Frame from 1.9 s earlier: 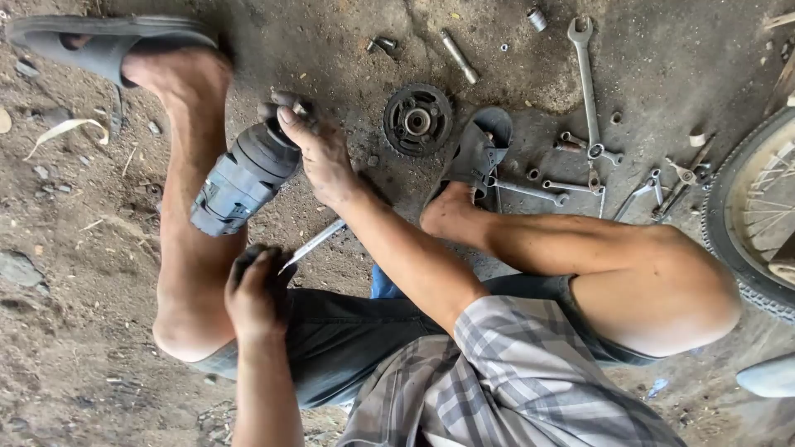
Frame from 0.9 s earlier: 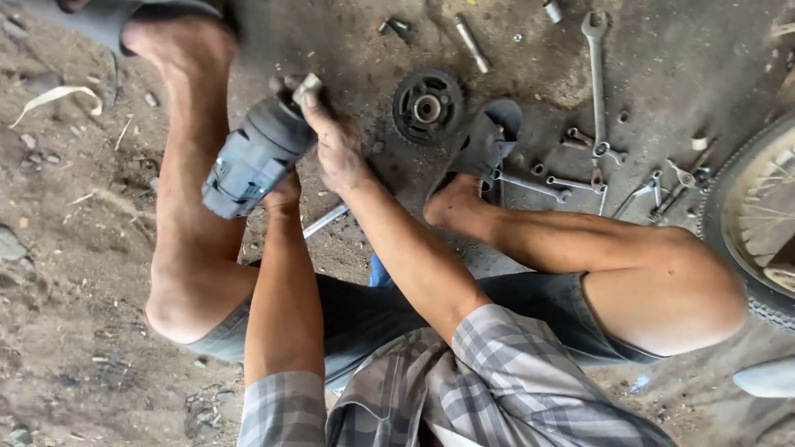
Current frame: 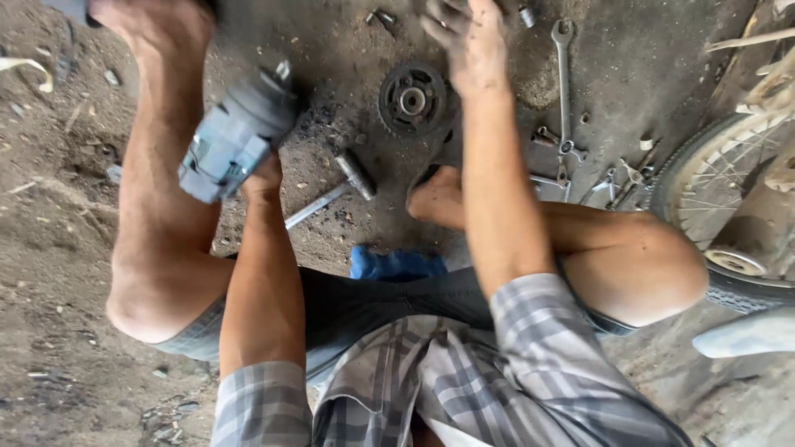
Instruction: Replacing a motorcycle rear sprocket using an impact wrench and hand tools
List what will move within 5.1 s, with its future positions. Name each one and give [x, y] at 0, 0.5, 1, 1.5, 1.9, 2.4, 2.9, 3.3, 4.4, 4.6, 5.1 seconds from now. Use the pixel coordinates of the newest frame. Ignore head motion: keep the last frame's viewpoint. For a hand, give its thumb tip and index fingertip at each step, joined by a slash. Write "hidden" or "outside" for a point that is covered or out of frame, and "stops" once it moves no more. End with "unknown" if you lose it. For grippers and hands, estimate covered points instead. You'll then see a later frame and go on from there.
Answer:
cordless impact wrench: [238, 137] [226, 117] [226, 117] [226, 117] [226, 117] [226, 117] [226, 117] [226, 117] [226, 117] [226, 117] [218, 129]
T-shaped metal pipe hammer: [335, 192] [335, 192] [361, 144] outside [663, 3] outside [630, 19] [563, 43] [369, 134] [315, 172] [300, 198]
steel socket: [385, 68] [422, 85] [424, 85] [413, 95] [412, 95] hidden hidden hidden [400, 92] stops
left hand: [282, 136]/[246, 125] [294, 166]/[220, 160] [315, 201]/[319, 194] [396, 115]/[383, 77] [416, 113]/[410, 82] [447, 110]/[455, 104] [437, 112]/[443, 75] [440, 113]/[449, 68] [360, 165]/[351, 150] [317, 198]/[302, 199] [251, 143]/[234, 131]
right hand: outside [418, 94]/[423, 72] [414, 95]/[420, 74] [396, 101]/[401, 89] [414, 103]/[405, 87] [401, 90]/[408, 78] [396, 99]/[409, 66] [400, 103]/[409, 90] [411, 110]/[414, 67] [377, 110]/[412, 124] [394, 121]/[409, 114]

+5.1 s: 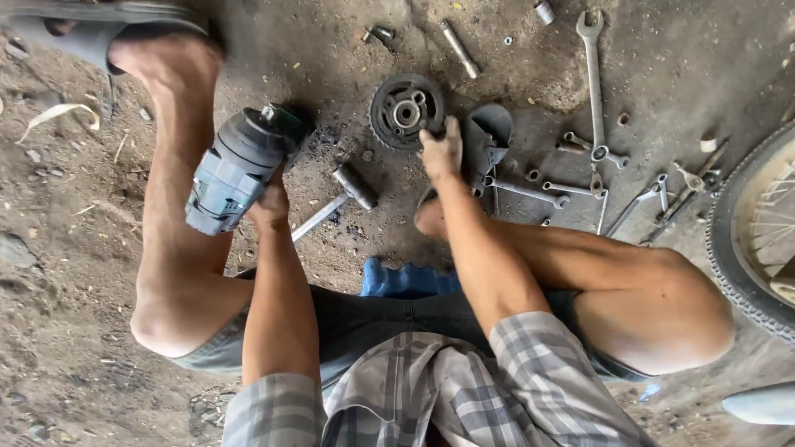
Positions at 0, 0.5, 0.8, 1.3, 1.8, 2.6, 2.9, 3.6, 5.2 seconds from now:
cordless impact wrench: [242, 168] [335, 125] [385, 123] [382, 117] [415, 132] [416, 142] [424, 141] [419, 136] [427, 129]
steel socket: [419, 98] [408, 112] [402, 121] hidden hidden hidden hidden hidden hidden
worn dark rear sprocket: [406, 113] [406, 113] [419, 109] [417, 106] [422, 108] [424, 107] [418, 109] [422, 107] [411, 107]
left hand: [282, 167]/[267, 158] [333, 161]/[325, 150] [343, 176]/[341, 152] [324, 159]/[314, 132] [345, 171]/[343, 152] [352, 175]/[346, 150] [360, 181]/[350, 153] [354, 172]/[344, 144] [367, 169]/[356, 158]
right hand: [421, 128]/[436, 119] [388, 129]/[408, 112] [386, 129]/[403, 96] [382, 124]/[385, 107] [391, 116]/[386, 110] [390, 118]/[386, 109] [385, 121]/[383, 114] [386, 115]/[385, 112] [379, 118]/[385, 98]

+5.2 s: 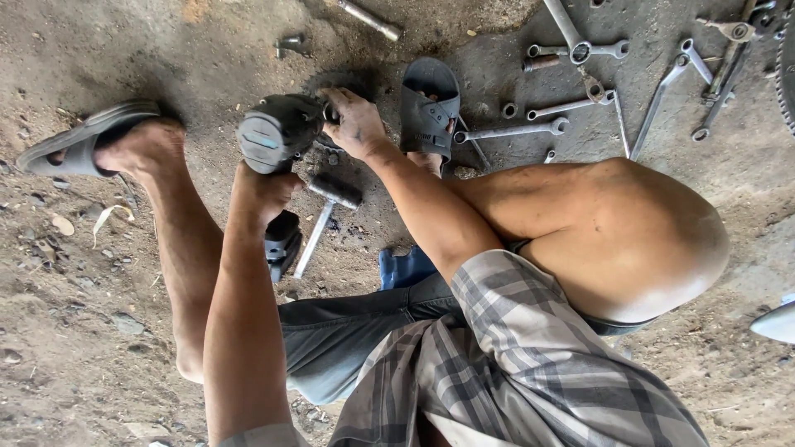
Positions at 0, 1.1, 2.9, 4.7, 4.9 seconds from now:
cordless impact wrench: [278, 143] [124, 214] hidden [187, 229] [187, 229]
T-shaped metal pipe hammer: [324, 214] [324, 214] [324, 214] [335, 197] [327, 199]
steel socket: hidden [145, 99] [102, 172] [343, 84] [327, 88]
worn dark rear sprocket: [333, 99] [309, 119] [315, 112] stops
left hand: [301, 182]/[293, 173] [202, 213]/[212, 187] unknown
right hand: [320, 119]/[317, 97] [292, 118]/[301, 96] [92, 167]/[118, 182] [337, 95]/[339, 79] [325, 100]/[324, 78]

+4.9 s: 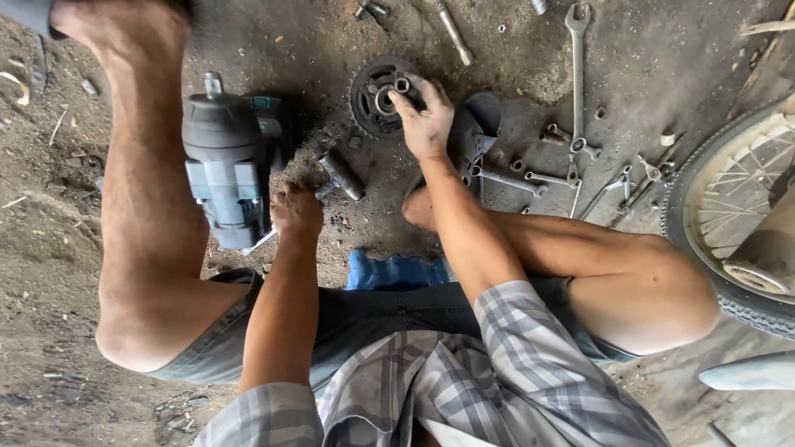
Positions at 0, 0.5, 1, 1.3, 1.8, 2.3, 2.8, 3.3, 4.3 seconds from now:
T-shaped metal pipe hammer: [329, 185] [337, 185] [367, 116] [383, 111] [410, 94] [409, 69] [431, 63] [401, 87] [395, 99]
left hand: [304, 202]/[300, 187] [319, 215]/[319, 211] [357, 156]/[349, 129] [365, 141]/[359, 104] [394, 137]/[394, 106] [399, 136]/[395, 92] [410, 127]/[406, 76] [398, 133]/[391, 101] [382, 142]/[383, 105]
right hand: [393, 95]/[406, 77] [389, 94]/[399, 77] [386, 96]/[398, 78] [387, 102]/[393, 78] [378, 92]/[391, 74] [383, 92]/[393, 79] stops

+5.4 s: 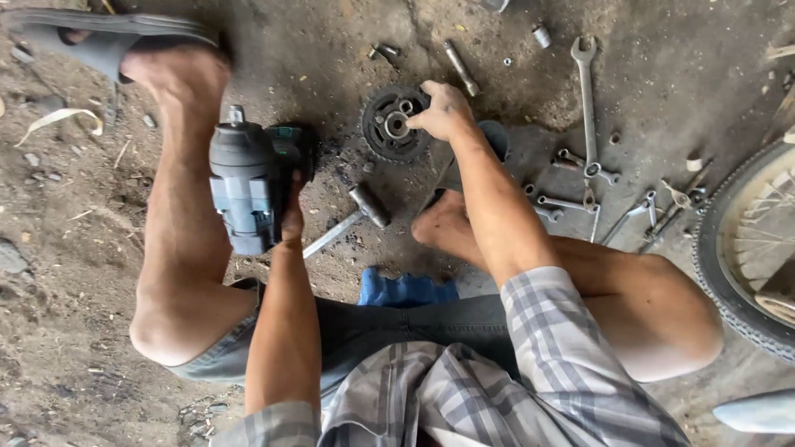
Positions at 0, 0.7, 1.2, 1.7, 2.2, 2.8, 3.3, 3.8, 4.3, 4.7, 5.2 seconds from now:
cordless impact wrench: [252, 180] [339, 156] [356, 140] [404, 141] [419, 154] [411, 150] [415, 155] [436, 151] [294, 104] [162, 46] [169, 59]
steel socket: [406, 107] [406, 107] hidden hidden hidden hidden hidden hidden [351, 5] hidden hidden
worn dark rear sprocket: [396, 124] [422, 145] [423, 152] [425, 151] [425, 127] [420, 135] [419, 146] [417, 159] [410, 141] [403, 161] [403, 146]
round metal sprocket hub: [396, 124] [427, 145] hidden hidden hidden hidden hidden hidden [415, 141] [399, 151] [399, 151]
left hand: [289, 181]/[279, 163] [353, 197]/[343, 175] [351, 179]/[352, 165] [375, 174]/[372, 161] [389, 178]/[383, 159] [378, 179]/[368, 162] [381, 171]/[370, 160] [396, 186]/[385, 161] [304, 150]/[301, 128] [217, 36]/[204, 21] [248, 60]/[171, 46]
right hand: [414, 124]/[426, 85] [416, 141]/[427, 106] [402, 140]/[410, 120] [410, 133]/[413, 121] [406, 135]/[406, 130] [399, 136]/[402, 131] [405, 136]/[410, 124] [431, 135]/[421, 117] [427, 120]/[427, 113] [420, 131]/[437, 108] [409, 149]/[425, 110]

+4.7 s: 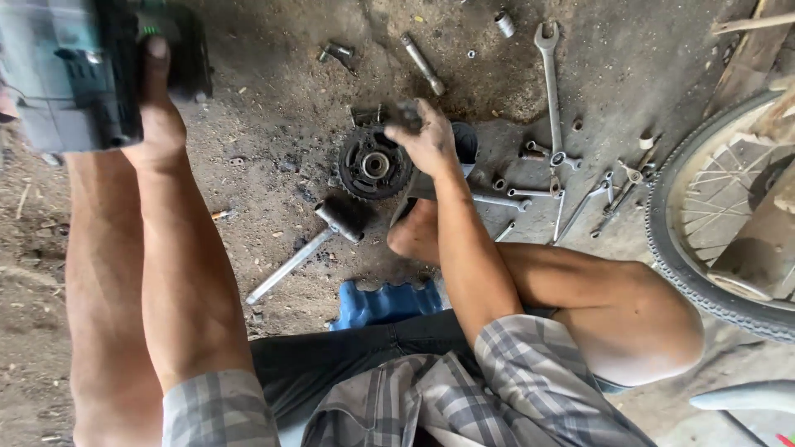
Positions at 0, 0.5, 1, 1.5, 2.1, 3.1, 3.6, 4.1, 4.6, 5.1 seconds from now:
cordless impact wrench: [87, 72] [95, 72] [120, 12] stops
worn dark rear sprocket: [375, 164] [374, 149] [323, 172] [220, 180] stops
yellow sprocket kit box: hidden hidden hidden outside outside [409, 49] [716, 183] outside outside outside
green plastic bag: hidden hidden hidden outside outside [302, 98] [371, 49] hidden hidden hidden
left hand: [153, 45]/[135, 26] [192, 60]/[93, 50] [212, 138]/[243, 138] [303, 240]/[296, 221] [344, 229]/[329, 206] [321, 211]/[291, 178] [334, 49]/[267, 51] outside outside [643, 415]/[575, 225]
right hand: [391, 133]/[407, 107] [380, 151]/[395, 109] [319, 202]/[330, 176] [338, 82]/[369, 81] outside [436, 54]/[460, 9] [732, 244]/[722, 218] [744, 378]/outside outside outside

